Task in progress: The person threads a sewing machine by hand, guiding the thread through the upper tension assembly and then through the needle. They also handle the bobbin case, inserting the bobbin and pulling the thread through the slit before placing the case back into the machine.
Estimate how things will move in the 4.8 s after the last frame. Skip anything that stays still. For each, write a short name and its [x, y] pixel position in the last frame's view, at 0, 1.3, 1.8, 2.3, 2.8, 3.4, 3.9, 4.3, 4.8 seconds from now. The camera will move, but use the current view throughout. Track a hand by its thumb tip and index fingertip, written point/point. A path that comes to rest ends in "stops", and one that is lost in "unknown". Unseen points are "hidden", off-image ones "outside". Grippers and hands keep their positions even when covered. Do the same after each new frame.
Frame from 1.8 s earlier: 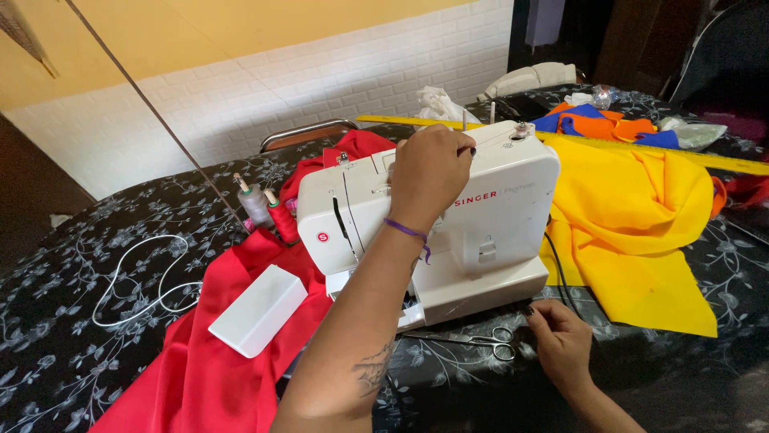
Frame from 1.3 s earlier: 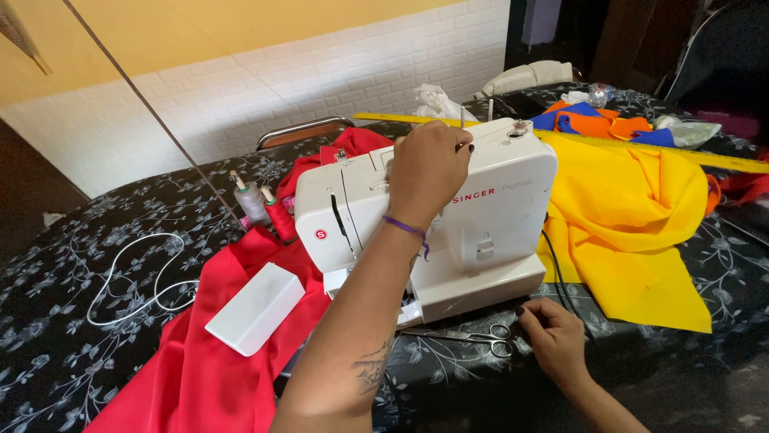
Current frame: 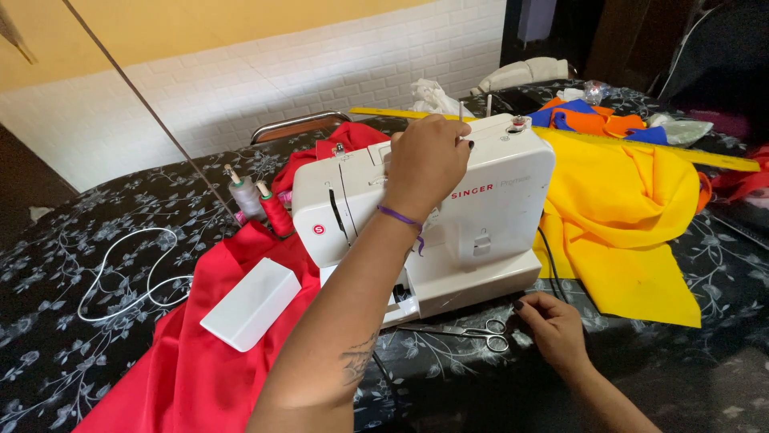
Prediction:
left hand: [458, 143]/[469, 133] [459, 152]/[457, 164] [464, 147]/[482, 136] [468, 144]/[477, 127] stops
right hand: [519, 303]/[517, 312] [525, 311]/[523, 319] [525, 311]/[524, 320] [538, 272]/[535, 262] [516, 193]/[547, 140] stops

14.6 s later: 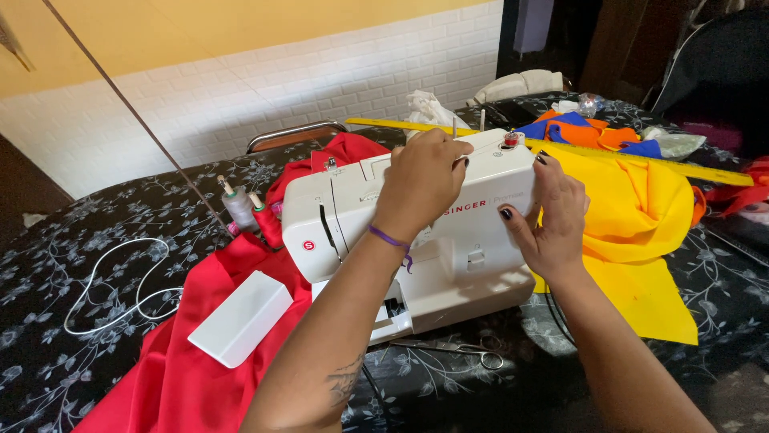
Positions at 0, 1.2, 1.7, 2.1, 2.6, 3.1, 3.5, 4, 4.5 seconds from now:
left hand: [463, 161]/[467, 146] [463, 161]/[469, 149] [462, 159]/[465, 145] [463, 157]/[464, 144] [459, 159]/[458, 143] [460, 162]/[458, 146] [460, 162]/[460, 146] [462, 164]/[463, 154] [465, 166]/[475, 159]

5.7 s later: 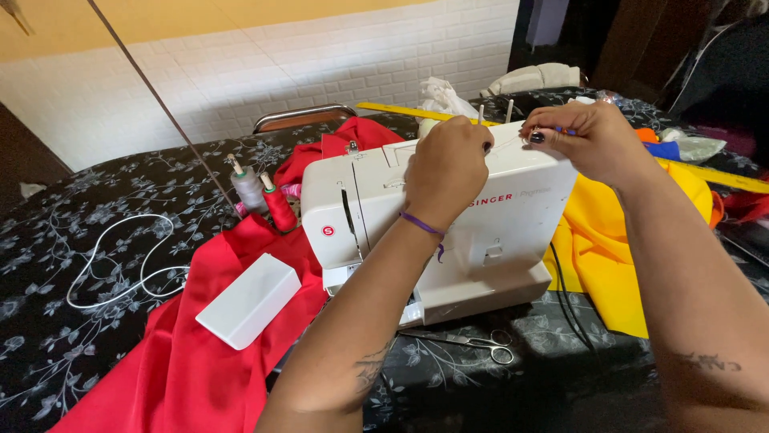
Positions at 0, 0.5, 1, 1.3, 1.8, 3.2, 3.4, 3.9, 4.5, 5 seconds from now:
small bobbin with red thread: [531, 133] [540, 118] [561, 173] [519, 267] [427, 326] [391, 354] [397, 392] [402, 430] hidden hidden
thin red thread strand: [507, 141] [511, 135] [534, 158] [501, 250] [427, 328] [389, 359] [403, 367] [404, 389] [411, 388] [406, 408]
left hand: [467, 153]/[484, 157] [468, 156]/[487, 158] [502, 154]/[521, 149] [480, 242]/[484, 244] [424, 341]/[433, 312] [383, 374]/[388, 363] [396, 392]/[405, 392] [402, 427]/[421, 430] outside/[421, 431] outside
right hand: [532, 137]/[524, 137] [544, 113]/[537, 119] [571, 176]/[546, 169] [527, 270]/[505, 262] [433, 334]/[423, 318] [397, 351]/[387, 352] [410, 349]/[404, 346] [407, 353]/[407, 359] [418, 353]/[417, 353] [409, 375]/[406, 372]

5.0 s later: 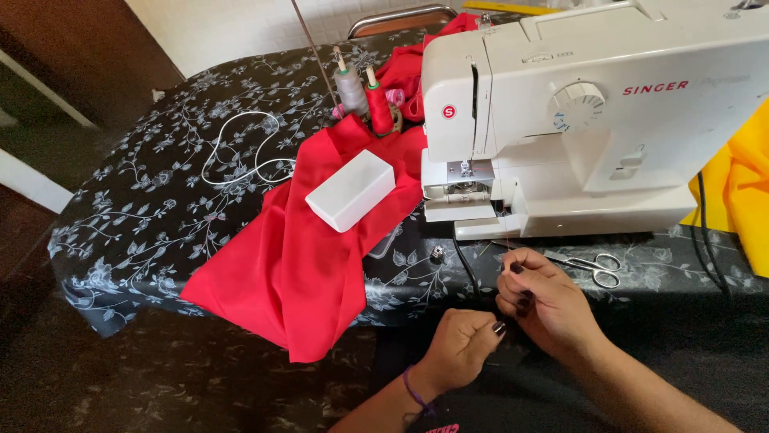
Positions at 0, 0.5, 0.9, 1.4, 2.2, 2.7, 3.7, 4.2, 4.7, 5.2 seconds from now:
small bobbin with red thread: hidden hidden hidden hidden hidden [460, 257] [478, 258] [477, 256] [474, 259] [467, 262]
metal bobbin case: [437, 254] [437, 254] [437, 254] [437, 254] [437, 254] [437, 254] [441, 247] [467, 260] stops
thin red thread strand: [501, 296] [504, 291] [493, 290] [478, 283] [473, 281] [475, 250] hidden hidden hidden [484, 255]
left hand: [500, 324]/[475, 349] [500, 331]/[520, 323] [485, 333]/[500, 345] [476, 325]/[487, 341] [470, 284]/[479, 290] [459, 255]/[477, 256] [439, 256]/[447, 241] [474, 265]/[473, 245] [473, 268]/[471, 247] [478, 273]/[463, 258]
right hand: [507, 268]/[505, 266] [515, 265]/[511, 264] [491, 263]/[491, 266] [471, 249]/[475, 249] [474, 285]/[463, 256] [494, 241]/[481, 249] [481, 265]/[473, 247] [484, 264]/[475, 240] [482, 267]/[475, 240] [506, 253]/[497, 246]

